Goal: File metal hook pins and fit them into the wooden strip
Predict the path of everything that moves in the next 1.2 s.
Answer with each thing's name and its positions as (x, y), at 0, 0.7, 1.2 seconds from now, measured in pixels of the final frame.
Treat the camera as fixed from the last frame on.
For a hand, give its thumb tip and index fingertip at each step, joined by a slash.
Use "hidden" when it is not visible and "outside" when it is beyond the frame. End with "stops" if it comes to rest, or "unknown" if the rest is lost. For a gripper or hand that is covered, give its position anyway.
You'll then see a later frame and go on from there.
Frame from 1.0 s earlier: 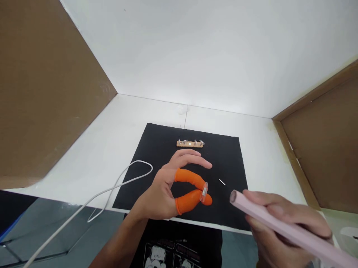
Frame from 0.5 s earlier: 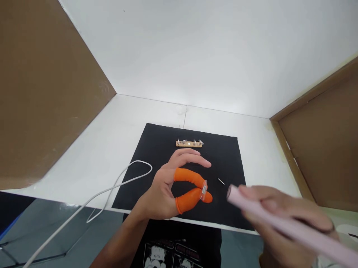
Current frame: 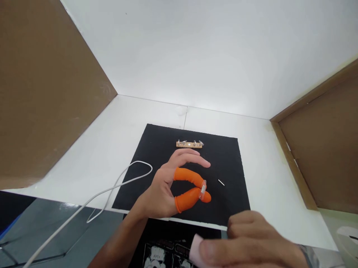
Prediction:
pink filing stick: (197, 253) (293, 237) (245, 266)
right hand: (229, 262)/(251, 242) (247, 217)/(259, 221) (246, 239)/(233, 238)

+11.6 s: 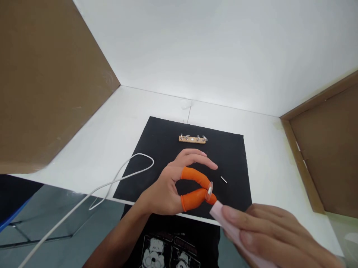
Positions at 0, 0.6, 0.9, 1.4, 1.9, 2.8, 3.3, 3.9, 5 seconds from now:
pink filing stick: (255, 255) (289, 219) (293, 233) (273, 238) (268, 230) (263, 207) (248, 234) (267, 204) (288, 242)
small metal hook pin: (210, 190) (206, 198) (198, 201) (197, 199) (205, 198) (201, 189) (198, 194) (203, 194) (226, 191)
left hand: (208, 194)/(210, 195) (205, 199)/(204, 202) (195, 201)/(197, 206) (194, 199)/(197, 205) (202, 199)/(204, 204) (197, 188)/(201, 193) (195, 192)/(197, 198) (199, 192)/(201, 198) (224, 190)/(227, 194)
right hand: (237, 235)/(248, 223) (238, 209)/(259, 210) (239, 225)/(262, 221) (227, 233)/(244, 228) (231, 226)/(244, 222) (235, 211)/(253, 202) (223, 234)/(232, 227) (238, 205)/(259, 198) (257, 240)/(265, 226)

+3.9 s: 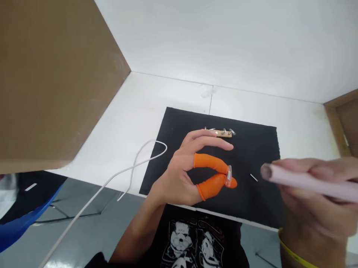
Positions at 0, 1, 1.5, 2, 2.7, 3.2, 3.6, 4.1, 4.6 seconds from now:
pink filing stick: (324, 187) (357, 236) outside outside outside outside outside outside outside
small metal hook pin: (229, 176) (255, 176) (263, 179) (258, 184) (258, 185) (258, 185) (254, 181) stops
left hand: (224, 174)/(228, 179) (252, 175)/(257, 179) (257, 178)/(264, 183) (253, 183)/(260, 187) (251, 183)/(259, 189) (251, 183)/(258, 188) (246, 179)/(255, 185) stops
right hand: (276, 189)/(314, 179) (303, 229)/(319, 213) (329, 237)/(324, 228) unknown

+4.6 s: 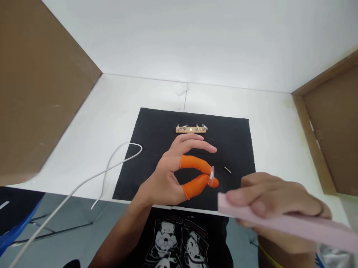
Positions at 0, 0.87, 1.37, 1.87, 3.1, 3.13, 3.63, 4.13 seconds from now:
pink filing stick: (291, 224) (306, 193) (304, 205) (289, 239) (286, 236) (285, 236) (280, 234) (276, 256)
right hand: (241, 211)/(256, 205) (250, 188)/(287, 183) (241, 193)/(265, 187) (238, 224)/(243, 218) unknown

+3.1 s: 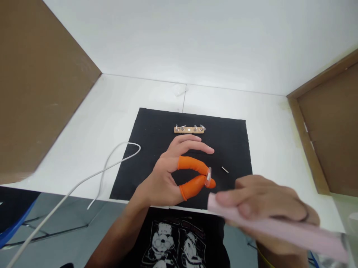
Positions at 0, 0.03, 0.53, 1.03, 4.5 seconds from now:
pink filing stick: (275, 237) (275, 237) (269, 235) (265, 257) hidden
small metal hook pin: (209, 176) (209, 175) (209, 176) (209, 177) (212, 183)
left hand: (205, 176)/(207, 181) (205, 175)/(208, 180) (206, 177)/(208, 181) (205, 176)/(207, 181) (208, 184)/(210, 189)

